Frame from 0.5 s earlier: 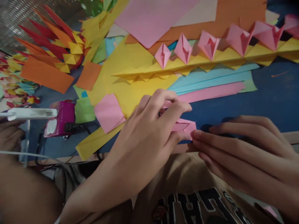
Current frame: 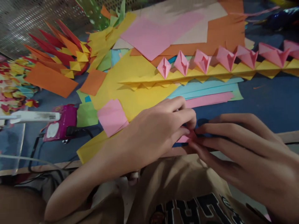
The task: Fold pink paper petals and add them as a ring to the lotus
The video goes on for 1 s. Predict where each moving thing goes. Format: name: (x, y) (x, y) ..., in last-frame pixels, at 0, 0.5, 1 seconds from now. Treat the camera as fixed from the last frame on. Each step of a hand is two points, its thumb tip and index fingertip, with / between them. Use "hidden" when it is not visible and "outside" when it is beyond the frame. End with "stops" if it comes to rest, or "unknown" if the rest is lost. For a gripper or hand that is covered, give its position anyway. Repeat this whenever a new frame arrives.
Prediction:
left hand: (185, 130)/(191, 131) (193, 142)/(189, 134) (181, 142)/(184, 138)
right hand: (200, 142)/(203, 143) (200, 134)/(199, 137) (224, 146)/(201, 138)

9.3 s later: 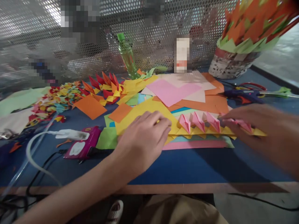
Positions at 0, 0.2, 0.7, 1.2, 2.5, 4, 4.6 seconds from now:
folded pink paper petal: hidden hidden (152, 142) (152, 142) (176, 132) (174, 128) (173, 130)
yellow folded strip with pink petals: (213, 131) (233, 129) (212, 134) stops
left hand: (168, 128)/(169, 129) (193, 114)/(186, 117) (164, 63)/(155, 72) (138, 88)/(132, 95) (173, 128)/(181, 132) (177, 129)/(181, 119) (178, 131)/(179, 119)

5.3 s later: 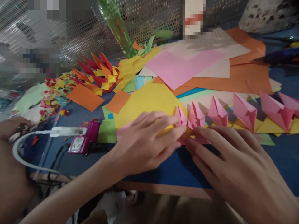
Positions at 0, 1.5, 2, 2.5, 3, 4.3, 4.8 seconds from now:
folded pink paper petal: (180, 118) (180, 119) (181, 109) stops
stack of small pink paper squares: (122, 132) (122, 132) (130, 141) (133, 138) (137, 132) hidden (129, 124)
small pink paper square: hidden hidden hidden hidden (156, 143) (204, 160) (209, 169)
left hand: (176, 140)/(185, 127) (181, 152)/(183, 135) (122, 161)/(125, 147) (130, 150)/(133, 139) (125, 151)/(130, 138) (143, 137)/(141, 119) (196, 180)/(204, 170)
right hand: (206, 154)/(188, 140) (206, 151)/(192, 143) (201, 142)/(191, 125) (209, 173)/(197, 150) (216, 175)/(205, 155) (221, 157)/(212, 151) (231, 179)/(218, 174)

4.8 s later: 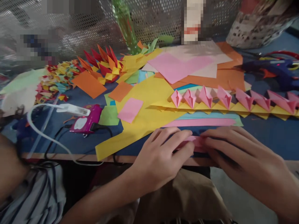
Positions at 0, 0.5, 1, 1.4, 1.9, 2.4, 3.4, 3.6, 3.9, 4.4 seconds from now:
small pink paper square: (195, 143) (194, 145) (193, 144) (192, 140) (188, 143) (198, 145) (185, 129) (187, 128) stops
left hand: (185, 151)/(191, 144) (185, 155)/(191, 149) (184, 154)/(189, 150) (195, 165)/(194, 151) (178, 150)/(173, 138) (182, 145)/(191, 134) (185, 149)/(188, 147) (188, 141)/(188, 141) (190, 136)/(189, 138) (191, 135)/(190, 138)
right hand: (211, 150)/(202, 145) (211, 156)/(200, 144) (211, 156)/(201, 147) (206, 161)/(204, 158) (205, 152)/(203, 149) (212, 148)/(205, 127) (203, 156)/(193, 145) (204, 156)/(196, 146) (208, 159)/(195, 148) (202, 157)/(194, 147)

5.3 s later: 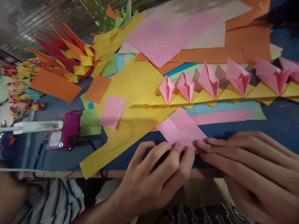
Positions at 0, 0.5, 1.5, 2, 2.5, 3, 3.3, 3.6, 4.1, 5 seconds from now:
small pink paper square: (182, 130) (182, 130) (209, 162) (199, 184) (188, 167) (190, 166) (188, 164) (191, 170) (187, 169) (187, 165)
left hand: (181, 167)/(190, 151) (179, 168)/(193, 152) (192, 178)/(187, 159) (179, 161)/(192, 166) (176, 150)/(169, 139) (176, 145)/(177, 144) (175, 140)/(174, 140) (177, 155)/(186, 149) (172, 163)/(182, 149) (174, 174)/(175, 153)
right hand: (223, 162)/(202, 158) (225, 165)/(202, 159) (229, 171)/(209, 165) (205, 161)/(188, 155) (198, 161)/(187, 155) (202, 159)/(190, 151) (203, 160)/(191, 153) (203, 159)/(191, 151) (203, 159)/(191, 154) (198, 162)/(195, 161)

